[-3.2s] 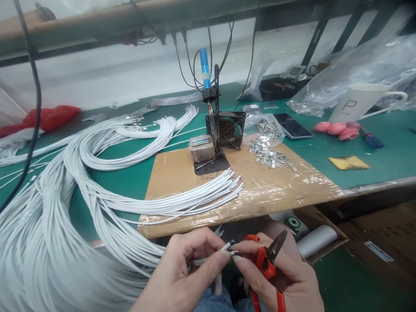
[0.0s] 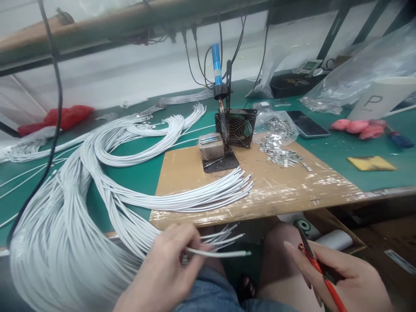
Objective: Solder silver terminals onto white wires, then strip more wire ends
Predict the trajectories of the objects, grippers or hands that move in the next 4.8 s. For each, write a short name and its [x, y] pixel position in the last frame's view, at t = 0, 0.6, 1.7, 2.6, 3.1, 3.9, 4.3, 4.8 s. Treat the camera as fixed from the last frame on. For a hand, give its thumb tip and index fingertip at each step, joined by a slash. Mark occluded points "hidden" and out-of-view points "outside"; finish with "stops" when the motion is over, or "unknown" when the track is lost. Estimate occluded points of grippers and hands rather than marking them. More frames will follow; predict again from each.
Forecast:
red-handled scissors: hidden [281, 275] [290, 258] [273, 263] [275, 276] [268, 278] [270, 279] [299, 266]
small bunch of white wires: [192, 250] [203, 251] [206, 261] [211, 258] [205, 260] [206, 261] [205, 260] [201, 259]
left hand: [205, 243]/[199, 253] [242, 243]/[243, 252] [247, 254]/[242, 271] [251, 250]/[245, 271] [237, 242]/[239, 258] [237, 246]/[239, 260] [236, 244]/[239, 258] [238, 238]/[246, 247]

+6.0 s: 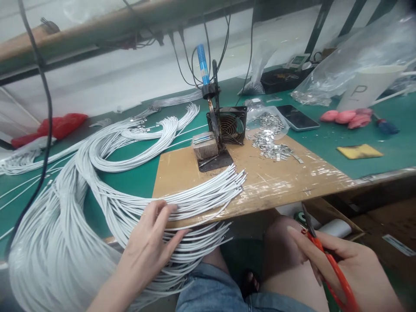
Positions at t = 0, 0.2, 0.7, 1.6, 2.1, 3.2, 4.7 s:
red-handled scissors: [323, 256] [324, 256] [327, 258] [274, 254] [280, 252] [273, 274] hidden
small bunch of white wires: [185, 223] [192, 225] [209, 240] [207, 245] [203, 251] [203, 248] [200, 257]
left hand: [182, 225]/[177, 210] [176, 225]/[178, 226] [238, 246]/[214, 256] [243, 248]/[233, 252] [239, 249]/[225, 259] [235, 234]/[232, 247] [231, 245]/[226, 256]
right hand: [291, 235]/[304, 264] [290, 234]/[312, 269] [292, 234]/[316, 273] [236, 238]/[239, 249] [252, 221]/[272, 265] [251, 258]/[280, 286] unknown

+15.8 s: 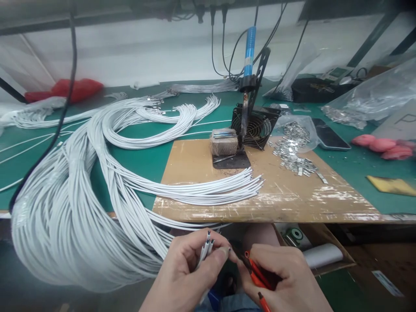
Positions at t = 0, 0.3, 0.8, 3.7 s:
red-handled scissors: [256, 274] [285, 263] [290, 264] [251, 260]
small bunch of white wires: [203, 257] [206, 253] [206, 252] [193, 254]
left hand: [235, 245]/[232, 260] [229, 240]/[237, 256] [223, 239]/[230, 246] [224, 239]/[215, 251]
right hand: [250, 271]/[274, 285] [258, 243]/[272, 270] [255, 243]/[258, 256] [235, 260]/[260, 270]

